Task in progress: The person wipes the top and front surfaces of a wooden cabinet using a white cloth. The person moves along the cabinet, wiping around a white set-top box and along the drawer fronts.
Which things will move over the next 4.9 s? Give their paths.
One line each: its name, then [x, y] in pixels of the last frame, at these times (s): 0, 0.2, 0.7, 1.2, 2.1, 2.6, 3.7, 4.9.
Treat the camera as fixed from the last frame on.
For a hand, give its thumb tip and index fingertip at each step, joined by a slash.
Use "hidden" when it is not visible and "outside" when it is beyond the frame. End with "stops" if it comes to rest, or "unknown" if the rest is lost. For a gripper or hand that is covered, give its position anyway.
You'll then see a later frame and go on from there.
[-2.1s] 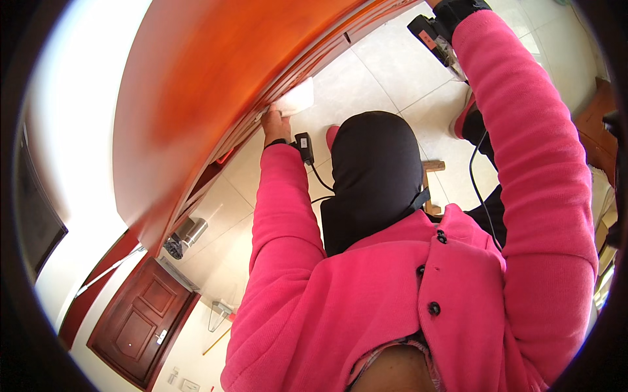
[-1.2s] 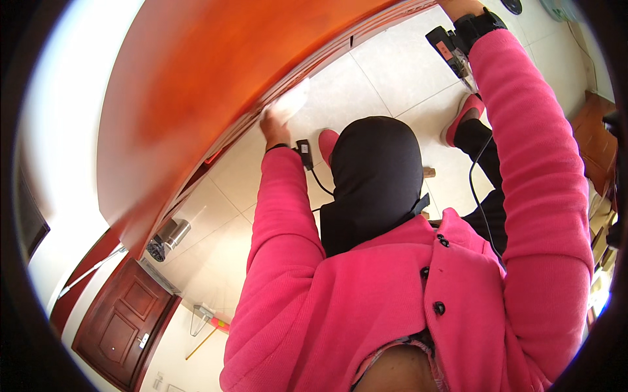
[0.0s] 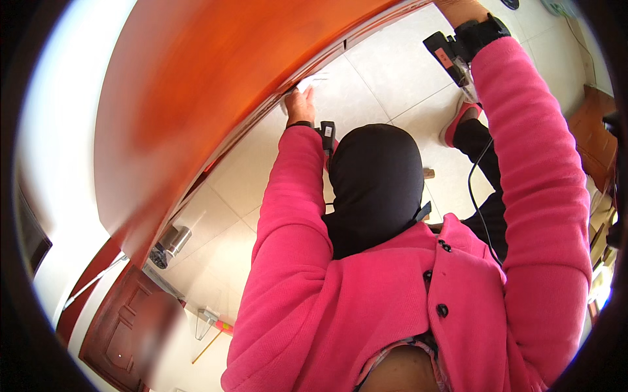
white cloth: [310, 83] [327, 70] [293, 96] [238, 130] [224, 147] [255, 118] [244, 139] [346, 48]
left hand: [294, 82]/[295, 78] [320, 71]/[318, 64] [268, 104]/[270, 96] [215, 134]/[213, 125] [210, 147]/[216, 140] [236, 123]/[238, 120] [235, 150]/[242, 149] [345, 47]/[339, 46]

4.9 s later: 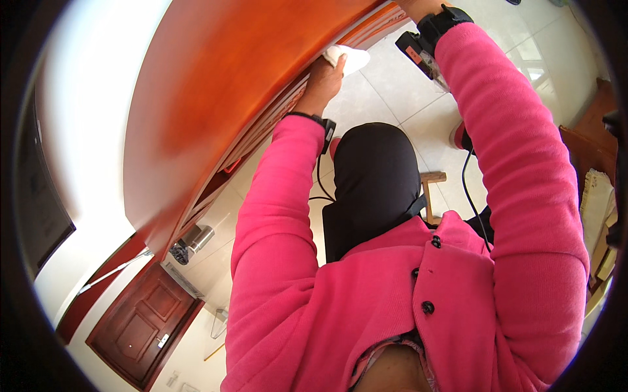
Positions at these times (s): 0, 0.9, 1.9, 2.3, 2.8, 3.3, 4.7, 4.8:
white cloth: [347, 59] [234, 173] [297, 115] [352, 69] [260, 143] [270, 132] [320, 85] [321, 83]
left hand: [345, 58]/[341, 58] [232, 176]/[233, 176] [291, 115]/[293, 117] [335, 82]/[340, 83] [263, 144]/[263, 141] [274, 133]/[269, 133] [313, 84]/[320, 76] [316, 81]/[324, 73]

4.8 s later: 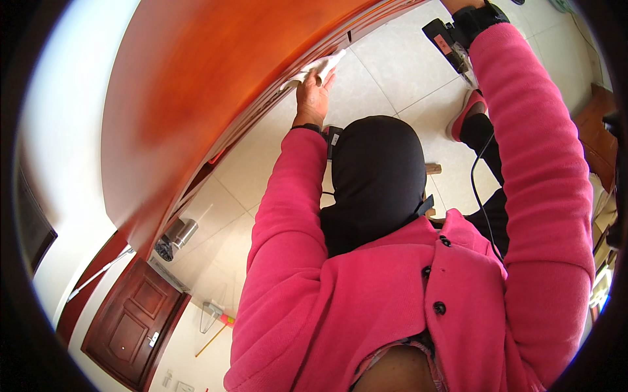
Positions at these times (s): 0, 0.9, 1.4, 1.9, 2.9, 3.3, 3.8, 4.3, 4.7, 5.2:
white cloth: [317, 69] [237, 138] [246, 122] [274, 102] [230, 141] [311, 71] [309, 77] [239, 141] [295, 98] [341, 53]
left hand: [312, 67]/[320, 58] [236, 139]/[233, 138] [238, 126]/[241, 118] [261, 106]/[265, 96] [225, 142]/[221, 140] [307, 71]/[309, 72] [304, 82]/[306, 81] [241, 137]/[242, 138] [294, 98]/[294, 99] [350, 56]/[348, 58]

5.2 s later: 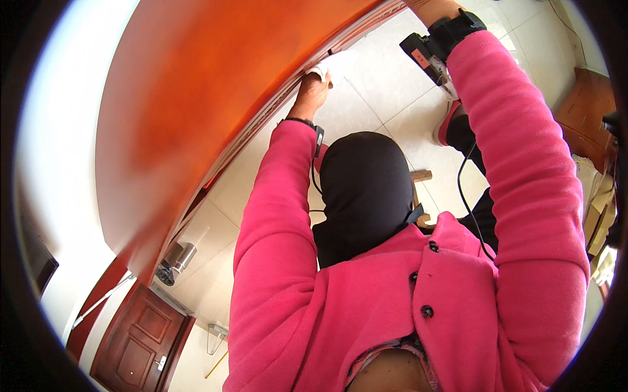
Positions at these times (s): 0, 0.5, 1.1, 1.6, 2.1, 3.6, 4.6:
white cloth: [320, 71] [326, 65] [259, 131] [213, 166] [188, 190] [288, 49] [214, 153]
left hand: [329, 73]/[327, 75] [321, 75]/[317, 77] [260, 130]/[257, 127] [210, 171]/[212, 172] [194, 193]/[188, 186] [284, 47]/[264, 38] [220, 156]/[193, 148]
right hand: outside outside outside outside [573, 92]/[554, 68] [551, 123]/[530, 107] [538, 107]/[518, 94]

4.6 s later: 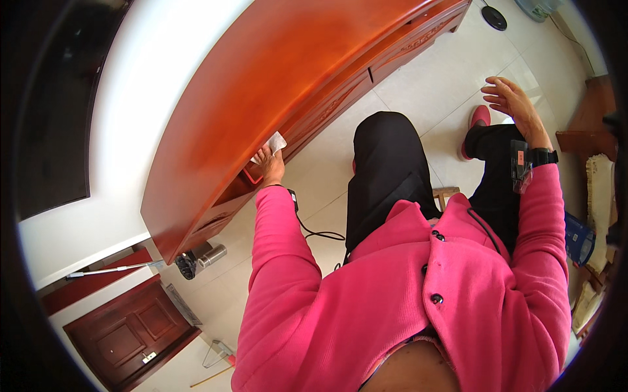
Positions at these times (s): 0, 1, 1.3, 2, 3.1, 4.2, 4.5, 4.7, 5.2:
white cloth: [272, 146] [324, 103] [365, 68] [309, 112] [257, 183] [288, 152] [344, 143] [345, 149] [363, 155]
left hand: [276, 148]/[257, 139] [328, 111]/[307, 95] [366, 81]/[349, 56] [308, 123]/[295, 101] [265, 192]/[265, 191] [274, 167]/[277, 147] [310, 152]/[323, 135] [307, 145]/[322, 130] [352, 156]/[356, 132]
right hand: [497, 77]/[486, 80] [508, 41]/[495, 36] [516, 44]/[501, 41] [496, 47]/[481, 46] [464, 54]/[455, 55] [399, 128]/[385, 121] [379, 141]/[369, 129] [383, 160]/[371, 150] [378, 152]/[373, 144]

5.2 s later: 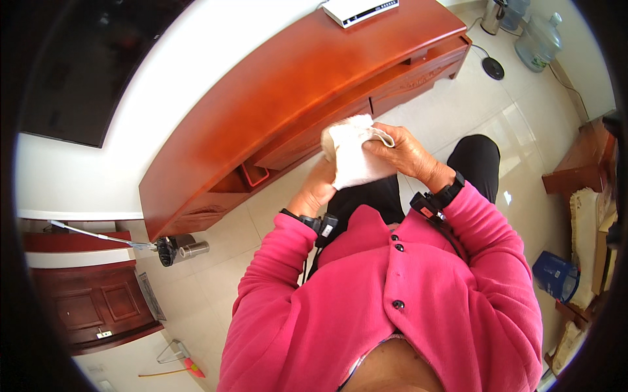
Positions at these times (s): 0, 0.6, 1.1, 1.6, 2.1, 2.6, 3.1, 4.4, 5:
white cloth: [355, 152] [368, 151] [369, 153] [216, 144] [234, 137] [294, 98] [346, 73] [266, 76] [188, 181]
left hand: [347, 152]/[352, 137] [358, 155]/[364, 142] [363, 164]/[371, 148] [229, 152]/[223, 147] [243, 145]/[227, 143] [302, 112]/[285, 98] [355, 95]/[347, 71] [284, 81]/[279, 73] [196, 177]/[192, 176]
right hand: [367, 149]/[364, 144] [380, 139]/[378, 121] [384, 133]/[372, 132] [451, 110]/[443, 110] [455, 113]/[446, 114] [456, 116]/[448, 119] [436, 89]/[432, 89] [386, 58]/[391, 43] [380, 58]/[390, 42]

